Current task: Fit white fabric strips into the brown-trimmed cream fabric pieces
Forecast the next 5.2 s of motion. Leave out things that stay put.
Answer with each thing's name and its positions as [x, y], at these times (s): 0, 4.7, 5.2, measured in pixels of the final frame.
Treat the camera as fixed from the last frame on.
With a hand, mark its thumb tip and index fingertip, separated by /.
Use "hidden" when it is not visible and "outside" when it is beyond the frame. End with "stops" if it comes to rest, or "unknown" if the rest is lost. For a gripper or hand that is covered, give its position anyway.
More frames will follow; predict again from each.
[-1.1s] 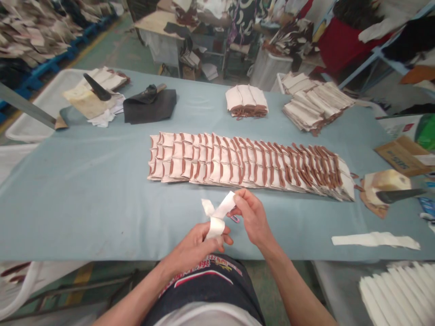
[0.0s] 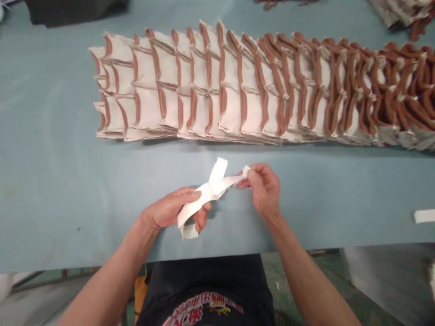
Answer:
pink thread snips: [241, 177] [257, 188] [257, 188]
white fabric strip: [230, 181] [356, 193] [386, 221]
right hand: [247, 171]/[247, 177] [414, 230]/[421, 230] [331, 193]/[340, 183]

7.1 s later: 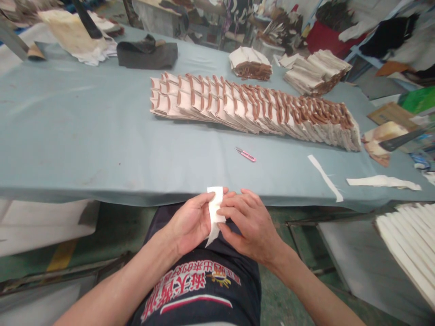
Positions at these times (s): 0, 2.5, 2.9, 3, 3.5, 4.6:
bundle of white fabric strips: [215, 213] hidden [233, 214] [231, 213] [223, 208] [223, 212]
white fabric strip: hidden [295, 160] [291, 173] stops
right hand: [223, 219]/[218, 218] [322, 169]/[319, 170] [299, 193]/[297, 194] [298, 195]/[295, 195] [250, 217]/[251, 211] [247, 195]/[243, 203]

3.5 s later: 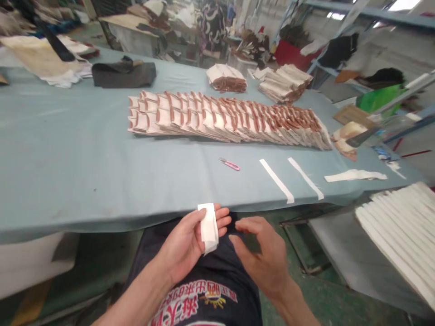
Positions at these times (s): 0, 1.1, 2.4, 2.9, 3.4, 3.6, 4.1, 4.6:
bundle of white fabric strips: [209, 226] [208, 230] hidden hidden [213, 236] [216, 228] [217, 238] [217, 242]
white fabric strip: hidden [225, 218] [283, 138] [289, 165] [293, 178] stops
left hand: [208, 210]/[219, 207] [217, 223]/[225, 237] unknown
right hand: [235, 232]/[236, 226] [230, 210]/[228, 218] [305, 128]/[304, 131] [308, 167]/[307, 170] [297, 198]/[296, 200] [280, 208]/[278, 210] [232, 252]/[226, 248] [228, 249]/[224, 253]

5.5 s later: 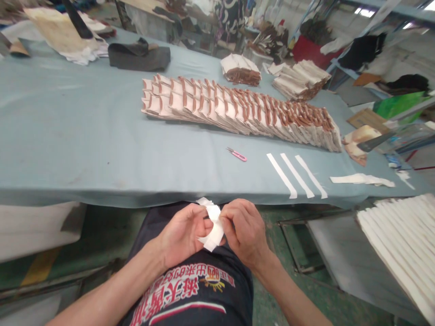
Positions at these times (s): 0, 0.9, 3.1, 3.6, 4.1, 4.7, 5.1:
bundle of white fabric strips: [213, 225] [216, 228] hidden hidden [211, 212] [221, 215] [217, 210]
white fabric strip: hidden [220, 210] [282, 141] [268, 154] [264, 172] [268, 172] [268, 172]
left hand: [209, 209]/[218, 215] [221, 239]/[232, 230] unknown
right hand: [226, 215]/[222, 223] [228, 201]/[225, 211] [315, 113]/[311, 115] [293, 146]/[292, 147] [284, 185]/[285, 186] [230, 220]/[226, 216] [226, 223]/[221, 219]

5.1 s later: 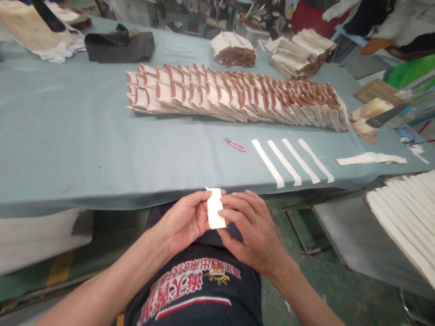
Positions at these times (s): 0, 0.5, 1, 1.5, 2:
bundle of white fabric strips: [215, 208] [214, 212] [215, 217] [210, 212] [215, 222]
left hand: [213, 196]/[227, 192] [211, 196]/[223, 194] [213, 212]/[223, 196] [217, 226]/[222, 201] [220, 215]/[231, 221]
right hand: [226, 222]/[219, 219] [223, 220]/[219, 222] [225, 211]/[220, 218] [221, 210]/[218, 217] [233, 198]/[230, 207]

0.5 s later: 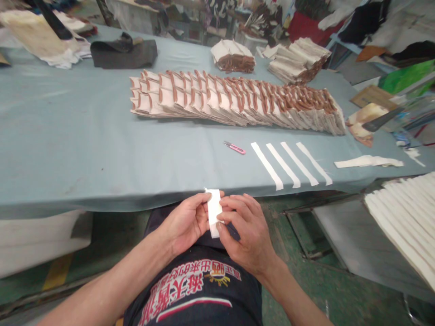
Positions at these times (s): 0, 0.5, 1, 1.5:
bundle of white fabric strips: [215, 212] [216, 217] [211, 212] [215, 222]
left hand: [212, 197]/[224, 195] [214, 212]/[224, 197] [218, 226]/[222, 202] [221, 215]/[232, 221]
right hand: [223, 220]/[219, 222] [225, 211]/[221, 218] [221, 211]/[219, 218] [233, 198]/[231, 207]

